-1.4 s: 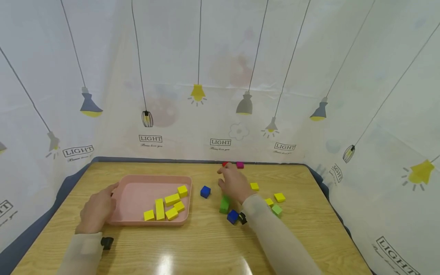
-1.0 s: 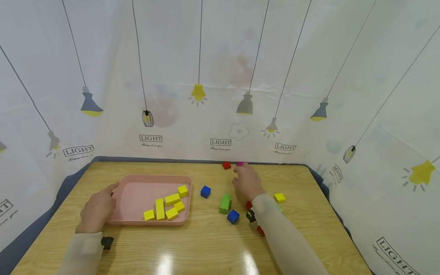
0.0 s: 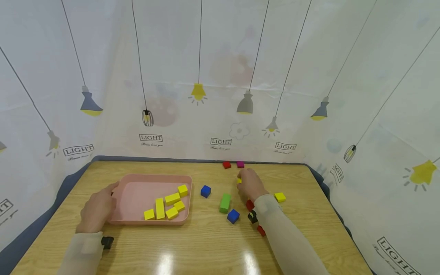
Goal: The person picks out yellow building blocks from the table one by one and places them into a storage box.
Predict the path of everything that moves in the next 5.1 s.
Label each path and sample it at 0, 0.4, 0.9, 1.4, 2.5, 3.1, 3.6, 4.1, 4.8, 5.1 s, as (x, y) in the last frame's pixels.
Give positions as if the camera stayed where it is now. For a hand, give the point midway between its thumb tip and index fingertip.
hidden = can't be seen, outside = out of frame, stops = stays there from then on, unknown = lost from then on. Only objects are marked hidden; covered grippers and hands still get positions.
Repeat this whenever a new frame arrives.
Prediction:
yellow cube block: (240, 181) (239, 181) (234, 179) (222, 178) (160, 190) (132, 213) stops
right hand: (238, 179) (238, 179) (232, 178) (220, 177) (162, 189) (137, 205) (152, 198) (178, 188) (225, 177) (241, 176)

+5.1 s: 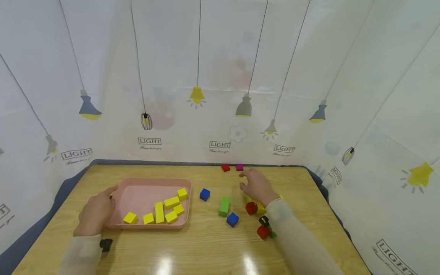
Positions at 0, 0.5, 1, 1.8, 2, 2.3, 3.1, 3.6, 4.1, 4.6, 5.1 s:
flat yellow block: (252, 187) (251, 186) (251, 187) (247, 184) (244, 183) (236, 180) (209, 180) (190, 183) (173, 188) stops
right hand: (240, 179) (246, 184) (248, 187) (244, 183) (241, 182) (234, 179) (208, 181) (191, 183) (174, 188) (173, 187) (193, 186)

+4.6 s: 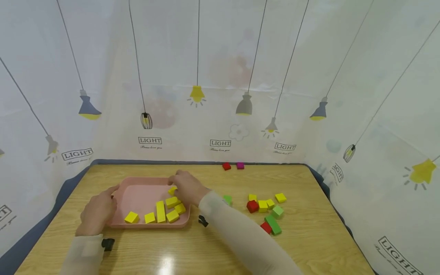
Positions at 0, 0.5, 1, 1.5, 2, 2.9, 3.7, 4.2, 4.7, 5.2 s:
flat yellow block: (252, 197) (252, 197) hidden hidden hidden (243, 190) (219, 183) (199, 182) (173, 188) (151, 202)
right hand: (174, 187) (194, 185) (231, 185) (245, 189) (246, 193) (241, 189) (217, 183) (198, 182) (176, 188) (153, 201)

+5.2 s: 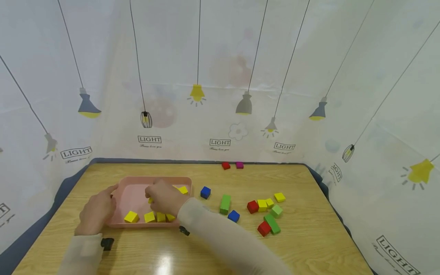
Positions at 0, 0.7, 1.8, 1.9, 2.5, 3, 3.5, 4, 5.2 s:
yellow cube block: (262, 205) (262, 205) (262, 205) (262, 205) (262, 205) (262, 203) (262, 204) (262, 204) (247, 195)
right hand: (153, 200) (157, 195) (205, 191) (211, 192) (251, 195) (256, 203) (257, 203) (257, 202) (243, 193)

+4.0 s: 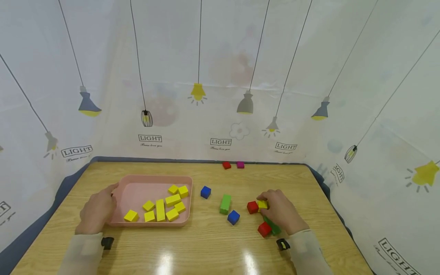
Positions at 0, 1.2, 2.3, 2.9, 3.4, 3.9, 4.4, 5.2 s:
yellow cube block: (262, 205) (247, 196) (191, 184) (168, 187) (164, 192) stops
right hand: (258, 203) (243, 193) (191, 183) (169, 186) (169, 186) (180, 185) (202, 184) (247, 187)

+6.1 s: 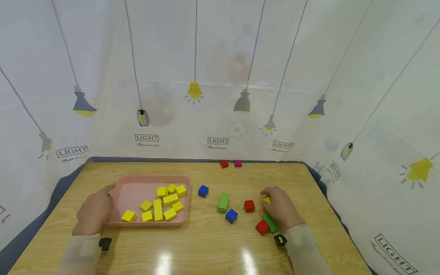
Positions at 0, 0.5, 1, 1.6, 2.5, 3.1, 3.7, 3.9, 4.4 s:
small yellow block: (267, 200) (267, 200) (266, 198) (257, 195) (210, 200) (178, 211) (180, 214) stops
right hand: (260, 196) (260, 196) (259, 194) (250, 191) (205, 199) (176, 209) (177, 211) (181, 209) (201, 204)

